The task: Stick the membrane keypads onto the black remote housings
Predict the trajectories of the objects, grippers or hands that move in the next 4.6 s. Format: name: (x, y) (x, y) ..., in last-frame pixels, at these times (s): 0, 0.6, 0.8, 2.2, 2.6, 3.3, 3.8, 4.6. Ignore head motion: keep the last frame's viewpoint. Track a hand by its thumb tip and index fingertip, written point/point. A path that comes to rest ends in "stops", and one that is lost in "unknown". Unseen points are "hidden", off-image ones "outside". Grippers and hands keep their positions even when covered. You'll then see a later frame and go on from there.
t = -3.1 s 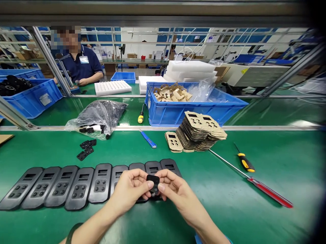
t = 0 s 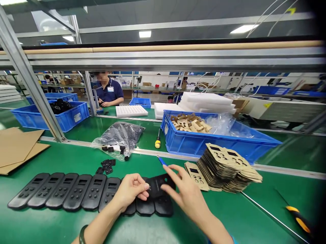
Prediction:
black remote housing: (164, 202) (164, 202) (164, 202) (164, 200) (163, 200) (163, 204) (163, 201) (180, 212)
black membrane keypad: (159, 186) (208, 172) (212, 172) (165, 201) (163, 200) (164, 204) (163, 200) (180, 210)
tan backing paper: (180, 176) (161, 181) (148, 157) stops
left hand: (153, 184)/(145, 187) (153, 174)/(146, 179) (162, 184)/(155, 166) (155, 191)/(156, 179) (156, 191)/(157, 180) (164, 203)/(159, 181) (174, 222)/(157, 182) (159, 200)/(150, 176)
right hand: (164, 186)/(162, 168) (229, 176)/(207, 160) (235, 173)/(212, 162) (171, 186)/(166, 178) (166, 190)/(164, 179) (165, 191)/(161, 184) (165, 190)/(163, 184) (202, 188)/(195, 183)

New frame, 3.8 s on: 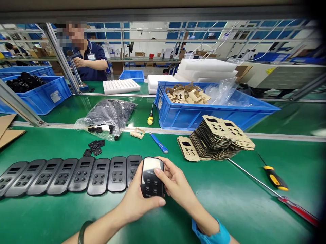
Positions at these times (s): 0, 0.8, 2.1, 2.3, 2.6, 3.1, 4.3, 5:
black remote housing: (152, 179) (169, 187) stops
black remote housing: (133, 169) (133, 169) (133, 169) (133, 169) (137, 173) (149, 173) (152, 179) (150, 182)
black membrane keypad: (152, 178) (169, 186) (169, 186) (169, 186) (169, 186) (169, 186) (169, 186) hidden
black membrane keypad: (188, 148) (188, 147) (195, 154) (211, 147) (188, 157) (174, 175) (152, 178) (150, 181)
tan backing paper: (188, 148) (188, 147) (158, 165) (139, 144) (141, 141) stops
left hand: (163, 198)/(147, 160) (148, 178)/(139, 155) (142, 163)/(139, 169) (142, 162)/(140, 152) (139, 200)/(137, 149) (147, 185)/(135, 148) (149, 176)/(145, 159) (152, 181)/(145, 159)
right hand: (155, 167)/(154, 161) (192, 158)/(186, 155) (207, 159)/(184, 142) (227, 149)/(207, 135) (201, 154)/(183, 144) (187, 158)/(166, 147) (156, 169)/(154, 156) (154, 171)/(153, 162)

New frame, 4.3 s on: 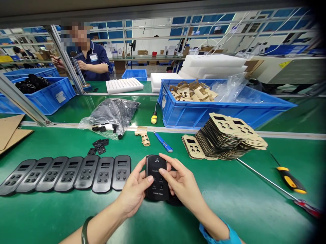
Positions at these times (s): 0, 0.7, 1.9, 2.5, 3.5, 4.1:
black remote housing: (156, 178) (155, 181) (175, 183) stops
black remote housing: (121, 172) (121, 172) (121, 172) (121, 172) (121, 172) (136, 168)
black membrane keypad: (157, 177) (155, 180) (175, 182) stops
black membrane keypad: (193, 146) (193, 146) (193, 145) (176, 156) (228, 148) (191, 160)
tan backing paper: (193, 146) (193, 146) (193, 145) hidden (146, 157) (130, 139)
left hand: (153, 175)/(149, 158) (157, 180)/(149, 158) (154, 175)/(154, 163) (153, 173)/(151, 163) (143, 159)/(142, 161) (138, 175)/(139, 155)
right hand: (161, 168)/(159, 155) (158, 170)/(158, 161) (187, 158)/(183, 150) (192, 149)/(185, 145) (240, 153)/(225, 135) (208, 163)/(187, 141)

